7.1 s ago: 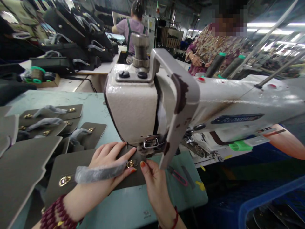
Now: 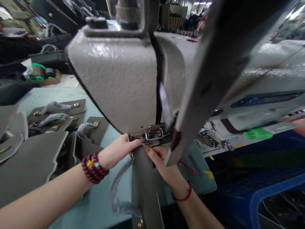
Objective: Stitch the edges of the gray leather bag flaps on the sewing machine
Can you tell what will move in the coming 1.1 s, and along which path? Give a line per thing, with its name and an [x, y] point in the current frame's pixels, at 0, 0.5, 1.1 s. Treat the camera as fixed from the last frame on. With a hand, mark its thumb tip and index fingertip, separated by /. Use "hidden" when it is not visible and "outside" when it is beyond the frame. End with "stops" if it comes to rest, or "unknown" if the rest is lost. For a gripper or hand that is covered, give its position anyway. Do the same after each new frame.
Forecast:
left hand: [146, 140]/[146, 138] [137, 173]/[133, 153] [147, 163]/[147, 155]
right hand: [148, 149]/[155, 161] [150, 167]/[149, 177] [154, 174]/[158, 192]

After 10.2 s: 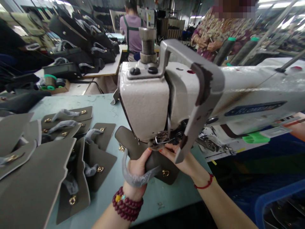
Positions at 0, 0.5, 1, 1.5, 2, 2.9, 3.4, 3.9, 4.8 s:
gray leather bag flap with plastic-wrapped handle: [145, 158] [144, 154] [141, 150] [139, 150] [140, 150] [136, 146] [127, 152] [119, 157] [114, 164]
left hand: [152, 148]/[148, 142] [149, 142]/[149, 136] [146, 143]/[141, 133] [131, 180]/[142, 163] [150, 164]/[151, 180] [146, 149]/[149, 157] unknown

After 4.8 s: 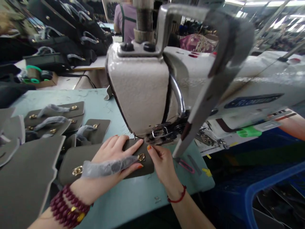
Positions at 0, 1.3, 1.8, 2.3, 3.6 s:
gray leather bag flap with plastic-wrapped handle: [109, 161] [111, 159] [109, 153] [108, 147] [110, 164]
right hand: [149, 146]/[149, 159] [152, 154]/[147, 167] [150, 143]/[145, 161] [150, 143]/[143, 153] [149, 160]/[142, 174]

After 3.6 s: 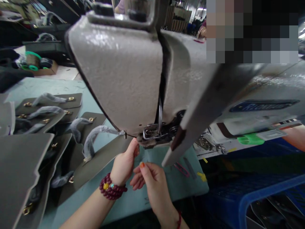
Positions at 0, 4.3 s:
gray leather bag flap with plastic-wrapped handle: [101, 160] [137, 185]
left hand: [135, 139]/[135, 155] [142, 139]/[147, 137]
right hand: [142, 160]/[134, 174] [143, 145]/[149, 159]

